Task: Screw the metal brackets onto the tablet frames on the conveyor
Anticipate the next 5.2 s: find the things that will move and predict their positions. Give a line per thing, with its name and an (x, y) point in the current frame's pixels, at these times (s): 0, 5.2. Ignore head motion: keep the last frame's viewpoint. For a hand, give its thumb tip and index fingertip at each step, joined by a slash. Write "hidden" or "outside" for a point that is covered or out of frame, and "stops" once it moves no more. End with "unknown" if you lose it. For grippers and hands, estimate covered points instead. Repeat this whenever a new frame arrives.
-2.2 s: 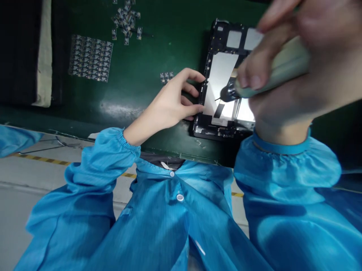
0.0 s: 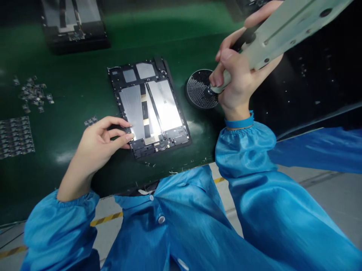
black and silver tablet frame: (149, 108) (127, 38)
left hand: (139, 137)/(130, 126) (121, 124)/(120, 123)

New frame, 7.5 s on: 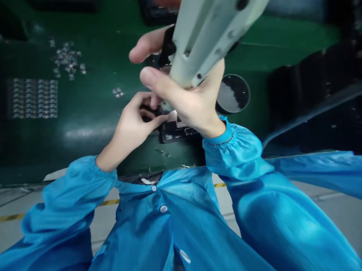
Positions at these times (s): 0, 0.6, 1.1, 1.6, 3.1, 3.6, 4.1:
pale green electric screwdriver: (204, 38) (328, 55) (316, 53) (198, 80) (223, 49) (302, 64) (322, 57)
black and silver tablet frame: (175, 105) (191, 87) (192, 89) (172, 100) hidden outside outside
left hand: (167, 117)/(160, 102) (166, 118)/(158, 101) (168, 118)/(163, 103) (166, 113)/(171, 104) unknown
right hand: (162, 52)/(165, 39) (285, 55)/(292, 41) (274, 54)/(307, 32) (127, 73)/(164, 53) (160, 94)/(179, 42) (275, 56)/(309, 39) (261, 78)/(278, 51)

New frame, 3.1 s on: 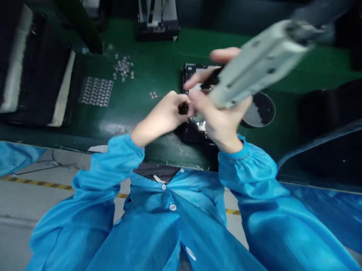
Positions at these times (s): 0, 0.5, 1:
pale green electric screwdriver: (252, 68) (332, 87) (358, 83)
right hand: (197, 94)/(218, 60) (302, 77)/(341, 65) (288, 95)/(311, 73)

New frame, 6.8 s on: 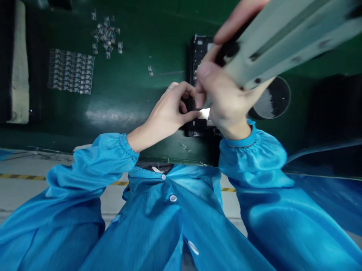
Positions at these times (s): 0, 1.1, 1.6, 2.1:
pale green electric screwdriver: (269, 45) outside outside (275, 84)
black and silver tablet frame: (209, 87) (218, 85) (218, 85) (212, 88)
left hand: (196, 115)/(193, 102) (197, 112)/(190, 93) (197, 113)/(190, 95) (194, 106)/(195, 100)
right hand: (198, 71)/(216, 28) outside (361, 68)/outside (228, 80)/(224, 73)

